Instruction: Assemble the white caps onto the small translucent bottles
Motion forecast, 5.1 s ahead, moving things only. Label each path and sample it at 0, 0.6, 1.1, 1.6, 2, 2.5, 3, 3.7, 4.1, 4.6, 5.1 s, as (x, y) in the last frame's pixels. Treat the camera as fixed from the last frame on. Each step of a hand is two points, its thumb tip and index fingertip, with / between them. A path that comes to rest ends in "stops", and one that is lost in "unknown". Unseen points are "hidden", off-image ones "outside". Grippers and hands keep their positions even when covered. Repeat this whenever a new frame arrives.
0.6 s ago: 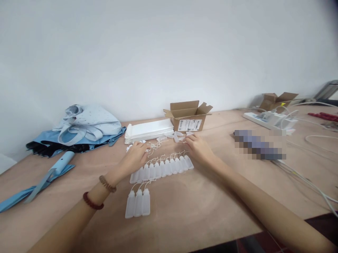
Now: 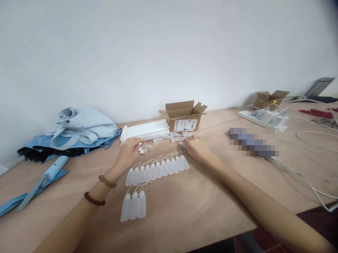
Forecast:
small translucent bottle: (185, 143) (169, 153) (162, 163) (162, 164) (163, 165) (163, 165) (162, 165) (162, 164) (163, 164) (164, 166) (164, 167)
white cap with thin nozzle: hidden (148, 154) (154, 158) (156, 159) (157, 161) (158, 160) (158, 161) (160, 157) (162, 159) stops
left hand: (138, 145)/(145, 143) (148, 154)/(149, 151) (154, 160)/(157, 160) (154, 160)/(158, 161) (158, 164)/(161, 161) (156, 163)/(155, 162) (158, 165)/(158, 163) (158, 169)/(159, 162) (159, 169)/(161, 164) (163, 172)/(163, 161) (166, 176)/(166, 161)
right hand: (187, 146)/(186, 146) (171, 156)/(167, 149) (166, 166)/(161, 161) (165, 169)/(160, 164) (165, 169)/(159, 164) (165, 170)/(159, 165) (165, 170)/(160, 164) (165, 165)/(160, 159) (162, 164)/(159, 161) (165, 160)/(164, 160) (164, 162)/(163, 161)

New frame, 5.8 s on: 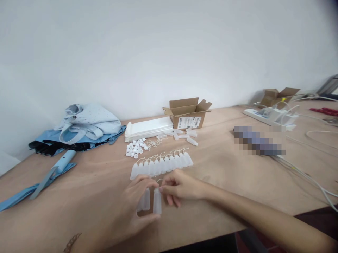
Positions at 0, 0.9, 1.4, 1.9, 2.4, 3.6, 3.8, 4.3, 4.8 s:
small translucent bottle: (192, 141) (192, 141) (192, 141) (193, 140) (194, 140) (170, 160) (170, 160) (171, 156) (169, 159)
white cap with thin nozzle: hidden hidden hidden hidden (133, 151) (166, 155) (167, 155) (169, 152) (168, 154)
left hand: (155, 209)/(159, 189) (151, 205)/(154, 185) (150, 159)/(152, 157) (146, 149)/(153, 149) (137, 149)/(144, 142) (154, 165)/(169, 159) (155, 166)/(169, 160) (157, 169)/(171, 162) (168, 173)/(167, 157)
right hand: (159, 190)/(169, 200) (161, 191)/(160, 199) (176, 151)/(175, 155) (192, 139)/(195, 139) (194, 141)/(195, 142) (167, 164)/(165, 164) (167, 165)/(163, 154) (170, 158)/(168, 151) (167, 163)/(169, 157)

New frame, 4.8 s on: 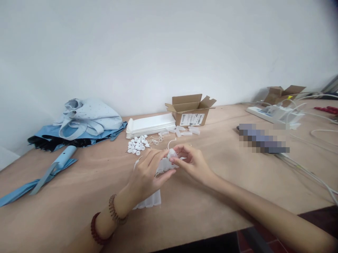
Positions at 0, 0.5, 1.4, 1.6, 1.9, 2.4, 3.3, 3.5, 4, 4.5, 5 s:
small translucent bottle: (173, 156) (173, 165) (166, 193) stops
small translucent bottle: (186, 134) (186, 134) (186, 134) (186, 134) (186, 134) (186, 134) (185, 134) (187, 136) (187, 137) (189, 140) (191, 136)
white cap with thin nozzle: (171, 151) (171, 158) (164, 182) stops
left hand: (172, 170)/(172, 153) (173, 174)/(173, 159) (166, 206)/(162, 186) (163, 203)/(161, 184) (163, 206)/(161, 184) (146, 152)/(149, 157) (147, 143)/(154, 142) (147, 141)/(155, 140) (147, 140)/(152, 141) (151, 139)/(153, 140) (146, 136)/(148, 138)
right hand: (171, 160)/(173, 153) (167, 167)/(173, 160) (171, 195)/(171, 195) (171, 195)/(169, 194) (171, 195)/(169, 195) (186, 143)/(184, 144) (194, 138)/(190, 138) (195, 138)/(190, 136) (193, 139)/(189, 138) (190, 141)/(188, 138) (192, 137)/(189, 135)

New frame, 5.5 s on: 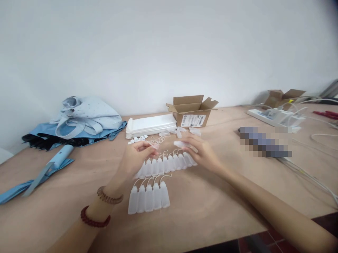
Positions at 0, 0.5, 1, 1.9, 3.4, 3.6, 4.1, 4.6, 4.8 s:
small translucent bottle: (181, 145) (171, 157) (171, 157) (173, 160) (174, 192) stops
white cap with thin nozzle: (154, 148) (162, 154) (167, 152) (172, 155) (171, 181) stops
left hand: (157, 146)/(156, 147) (164, 154)/(163, 152) (167, 156)/(168, 152) (166, 156)/(169, 155) (172, 200)/(171, 187) (171, 200)/(171, 186) (169, 200)/(171, 184) (173, 205)/(171, 182) (165, 170)/(162, 165)
right hand: (184, 146)/(179, 142) (175, 160)/(169, 156) (175, 160)/(171, 156) (172, 163)/(172, 156) (177, 185)/(178, 190) (176, 186)/(179, 190) (174, 187)/(179, 190) (175, 185)/(180, 190) (175, 177)/(182, 185)

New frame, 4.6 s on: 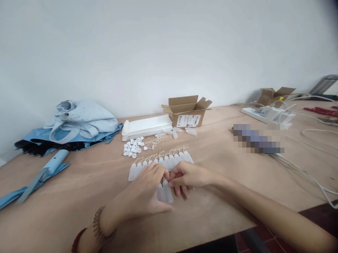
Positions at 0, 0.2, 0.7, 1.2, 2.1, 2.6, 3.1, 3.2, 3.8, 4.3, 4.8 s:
small translucent bottle: (177, 130) (177, 130) (177, 130) (175, 127) (169, 159) (170, 161) (170, 165) stops
white cap with thin nozzle: hidden hidden (152, 145) (149, 141) (159, 155) (163, 157) (165, 159) (166, 160) (167, 160) (169, 161) (169, 157)
left hand: (169, 205)/(167, 183) (161, 171)/(158, 166) (150, 146)/(156, 147) (148, 144)/(154, 143) (157, 158)/(160, 154) (161, 162)/(166, 156) (161, 163)/(168, 160) (160, 164)/(169, 162) (162, 165)/(171, 162) (162, 164)/(170, 160) (166, 166)/(171, 160)
right hand: (171, 185)/(175, 190) (171, 177)/(178, 185) (180, 132)/(177, 131) (178, 130)/(173, 127) (177, 162)/(180, 158) (174, 168)/(179, 164) (172, 174)/(179, 167) (172, 174)/(178, 166) (171, 175)/(169, 157) (172, 168)/(168, 159) (174, 165)/(169, 159)

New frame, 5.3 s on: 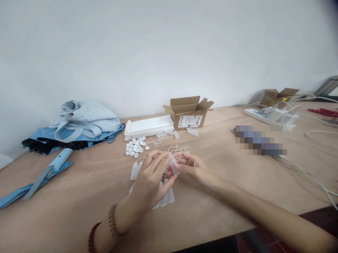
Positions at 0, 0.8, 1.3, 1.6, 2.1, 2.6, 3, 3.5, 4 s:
small translucent bottle: (174, 167) (179, 192) (177, 189) stops
white cap with thin nozzle: (171, 159) (175, 181) (173, 179) stops
left hand: (172, 173)/(175, 159) (176, 200)/(179, 187) (176, 198)/(176, 184) (176, 199)/(176, 184) (152, 154)/(152, 153) (151, 147)/(158, 147) (147, 147)/(155, 144) (142, 153)/(153, 144) (143, 152)/(154, 150)
right hand: (177, 165)/(173, 159) (177, 190)/(183, 190) (178, 189)/(180, 188) (178, 189)/(180, 188) (192, 141)/(192, 144) (193, 141)/(191, 135) (195, 141)/(192, 140) (198, 139)/(193, 140) (193, 140)/(189, 142)

